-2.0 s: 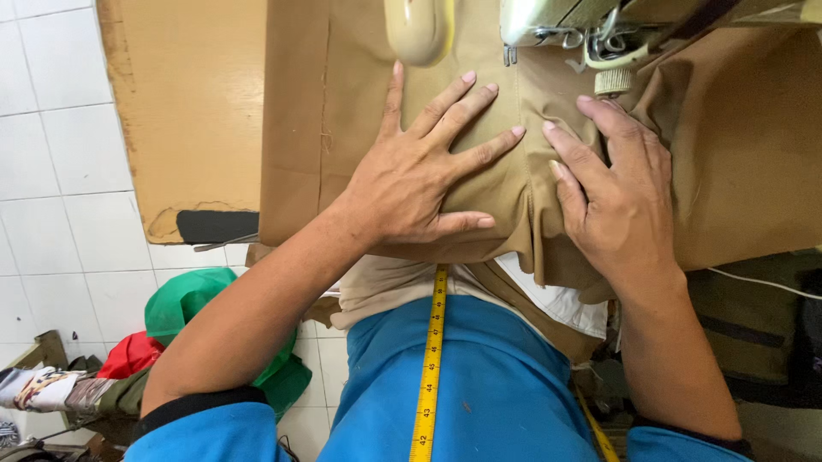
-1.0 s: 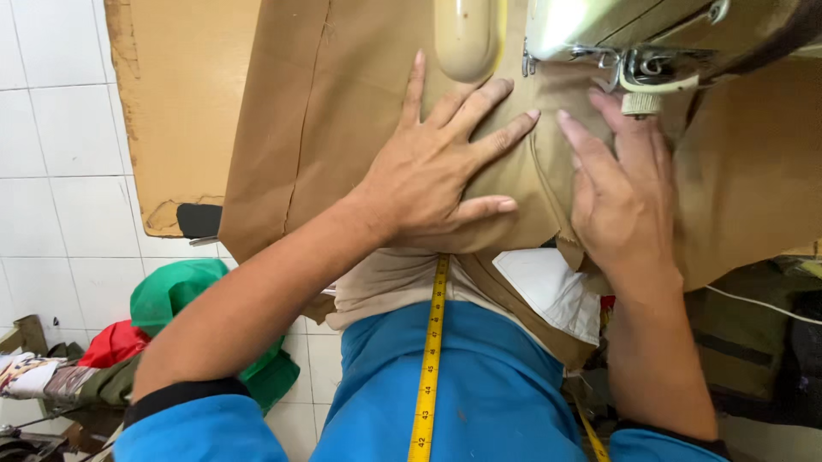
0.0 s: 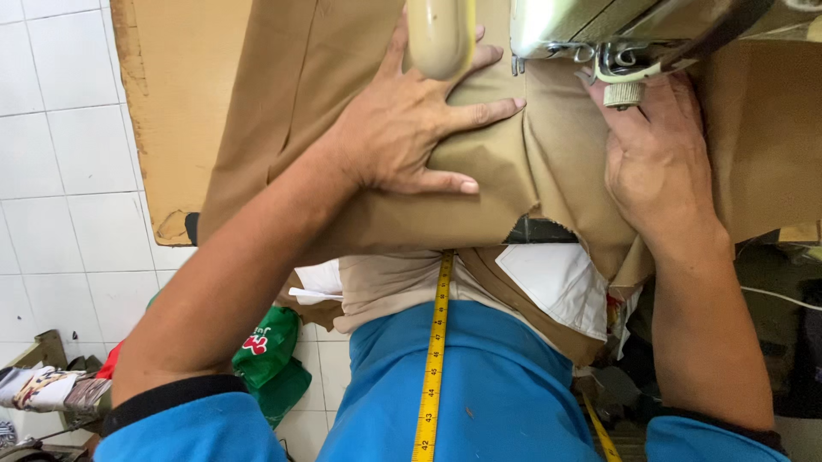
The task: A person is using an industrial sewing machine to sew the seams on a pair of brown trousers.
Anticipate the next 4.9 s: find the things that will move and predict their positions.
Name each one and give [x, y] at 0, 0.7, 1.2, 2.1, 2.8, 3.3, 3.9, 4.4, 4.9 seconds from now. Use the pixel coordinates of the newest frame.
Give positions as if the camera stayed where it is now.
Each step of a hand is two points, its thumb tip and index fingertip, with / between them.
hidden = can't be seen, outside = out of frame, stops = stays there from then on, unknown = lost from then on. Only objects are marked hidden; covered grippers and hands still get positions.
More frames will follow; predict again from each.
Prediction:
brown trousers: [495, 115] [482, 106] [462, 108] [445, 97] [433, 90] [428, 89] [438, 79] [421, 53] [405, 49]
left hand: [482, 192]/[519, 100] [457, 186]/[510, 104] [400, 133]/[404, 26] [494, 204]/[517, 104] [460, 202]/[497, 98] [493, 201]/[496, 90] [474, 197]/[512, 106] [455, 181]/[513, 87] [468, 190]/[503, 107]
right hand: [635, 112]/[585, 73] [620, 110]/[609, 92] [581, 137]/[561, 96] [614, 102]/[569, 70] [600, 87]/[592, 60] [578, 136]/[545, 91] [582, 141]/[534, 99] [593, 113]/[540, 79] [611, 127]/[558, 91]

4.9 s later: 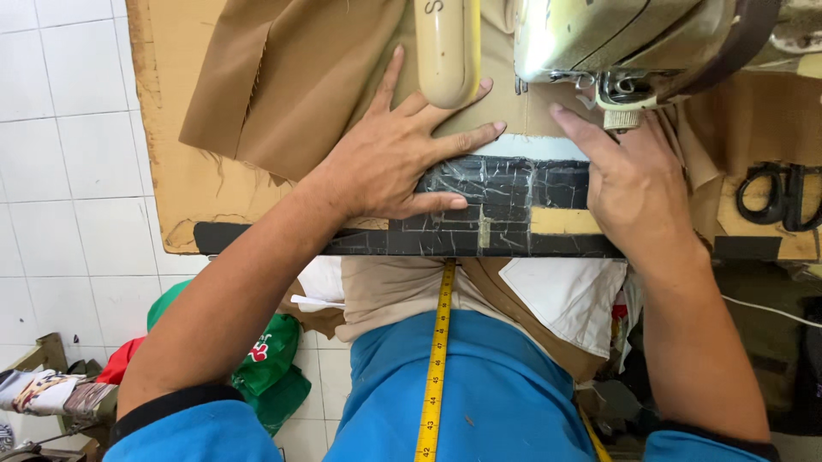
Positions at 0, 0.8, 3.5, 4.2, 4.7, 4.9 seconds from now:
brown trousers: [411, 71] [373, 49] [260, 160] [267, 151] [256, 174] [253, 181]
metal thread snips: hidden [736, 132] [736, 132] [736, 132] [668, 110] [565, 153]
left hand: [471, 206]/[506, 127] [465, 161]/[505, 73] [379, 109]/[348, 67] [369, 133]/[322, 57] [337, 127]/[316, 128] [329, 129]/[311, 135]
right hand: [611, 147]/[559, 112] [608, 100]/[594, 97] unknown

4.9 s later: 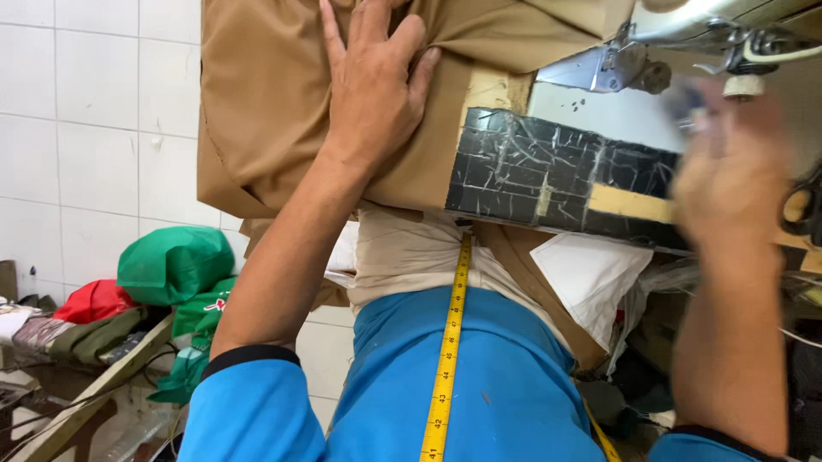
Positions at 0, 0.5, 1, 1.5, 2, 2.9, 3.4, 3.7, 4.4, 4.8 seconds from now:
brown trousers: [340, 96] [336, 101] [346, 106] [374, 157] [422, 192] [443, 193] [435, 192] [433, 200] [442, 189] [444, 194]
metal thread snips: [687, 109] [480, 95] [528, 103] [463, 34] [615, 240] [641, 235] [666, 237] [569, 194] [545, 162] [520, 149]
left hand: [431, 57]/[413, 59] [430, 49]/[407, 59] [234, 39]/[285, 70] [371, 190]/[359, 197] [418, 143]/[390, 146] [490, 156]/[473, 132] [501, 143]/[435, 120] [486, 168]/[468, 154] [524, 139]/[515, 139] [523, 128]/[510, 132]
right hand: [699, 113]/[692, 113] [477, 109]/[510, 100] [492, 103]/[541, 92] [455, 72]/[456, 16] [580, 250]/[620, 206] [596, 247]/[643, 186] [621, 234]/[661, 186] [549, 201]/[554, 163] [555, 179]/[552, 148] [520, 159]/[526, 142]

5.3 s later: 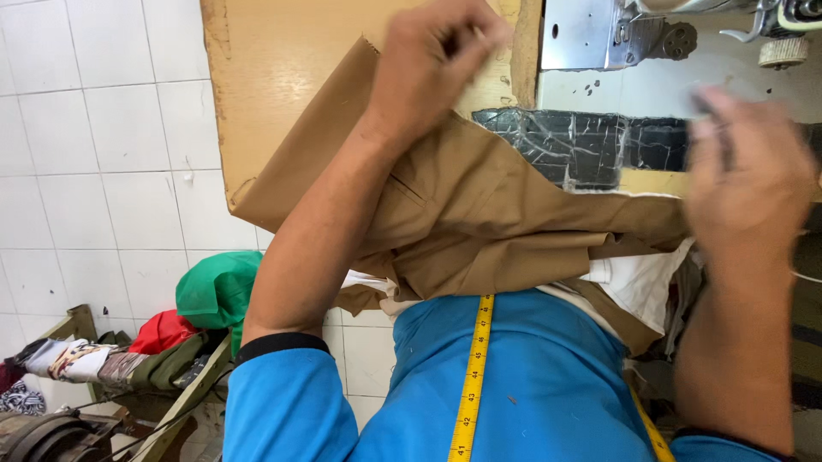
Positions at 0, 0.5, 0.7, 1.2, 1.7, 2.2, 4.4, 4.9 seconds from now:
brown trousers: [456, 205] [463, 210] [474, 207] [485, 272] [286, 256] [278, 262] hidden hidden
brown trousers: [629, 293] [629, 293] [629, 293] [629, 293] [629, 293] [629, 293] [452, 184] [473, 185]
metal thread snips: [709, 115] [803, 104] stops
left hand: [511, 52]/[504, 65] [454, 19]/[419, 40] [421, 115]/[366, 77] [348, 198]/[336, 221] [135, 256]/[137, 274] [216, 271]/[216, 254] [490, 302]/[469, 219] [450, 239]/[472, 235]
right hand: [687, 128]/[685, 98] [589, 224]/[615, 206] [616, 216]/[644, 213] [571, 163]/[602, 170] [489, 227]/[470, 200] [575, 273]/[557, 251] unknown

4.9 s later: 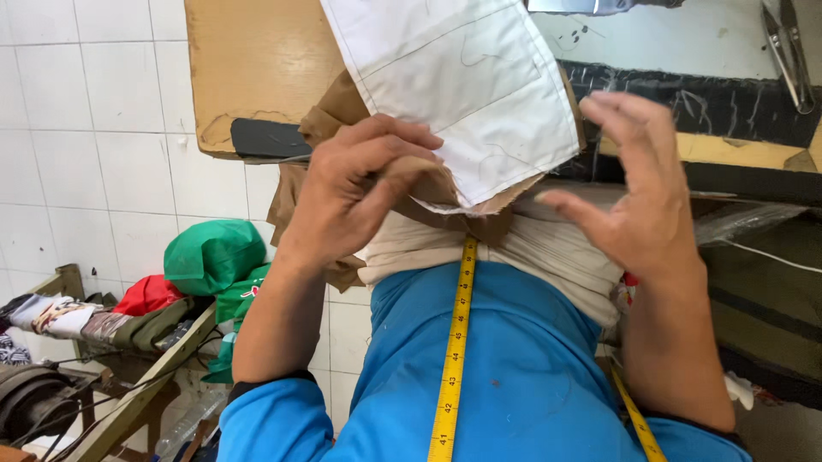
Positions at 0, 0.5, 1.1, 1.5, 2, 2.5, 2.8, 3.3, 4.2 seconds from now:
brown trousers: [443, 115] [459, 141] [492, 106] [495, 96] [498, 95] [504, 102] [505, 95] [498, 106] [470, 115]
metal thread snips: [785, 54] [785, 54] [785, 54] [797, 40] [645, 146] [659, 136] [792, 101] outside outside
left hand: [415, 169]/[437, 165] [419, 149]/[452, 139] [566, 132]/[545, 135] [579, 127]/[551, 134] [601, 123]/[562, 137] [618, 124]/[582, 143] [591, 140]/[558, 155] [545, 165]/[514, 176] [491, 187]/[473, 187]
right hand: [545, 193]/[584, 99] [553, 207]/[541, 145] [739, 88]/[753, 65] [793, 66]/[803, 44] [632, 163]/[645, 118] [654, 148]/[667, 95] [767, 115]/[810, 66] [620, 137]/[621, 126] [578, 158]/[566, 146]

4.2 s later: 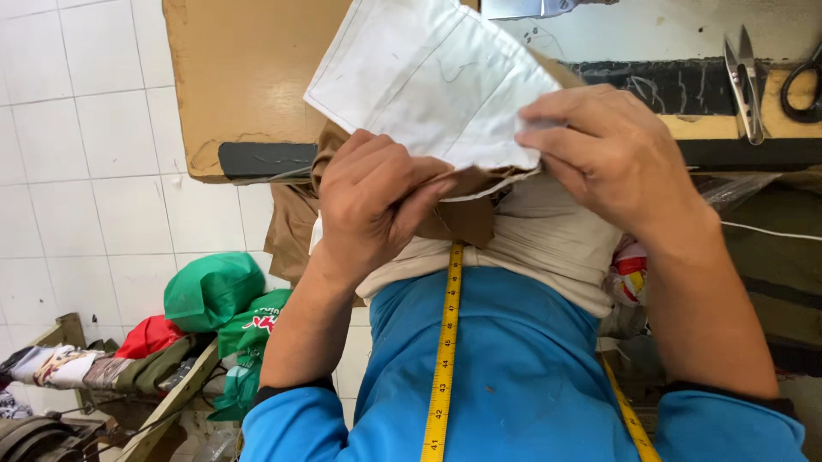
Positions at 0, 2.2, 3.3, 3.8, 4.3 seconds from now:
brown trousers: [430, 115] [474, 159] [537, 129] [538, 121] [553, 109]
left hand: [451, 174]/[435, 176] [180, 21]/outside [526, 125]/[538, 47] [523, 116]/[536, 38] [542, 95]/outside
right hand: [537, 146]/[522, 135] [784, 61]/[779, 22] [547, 22]/outside outside [584, 39]/outside

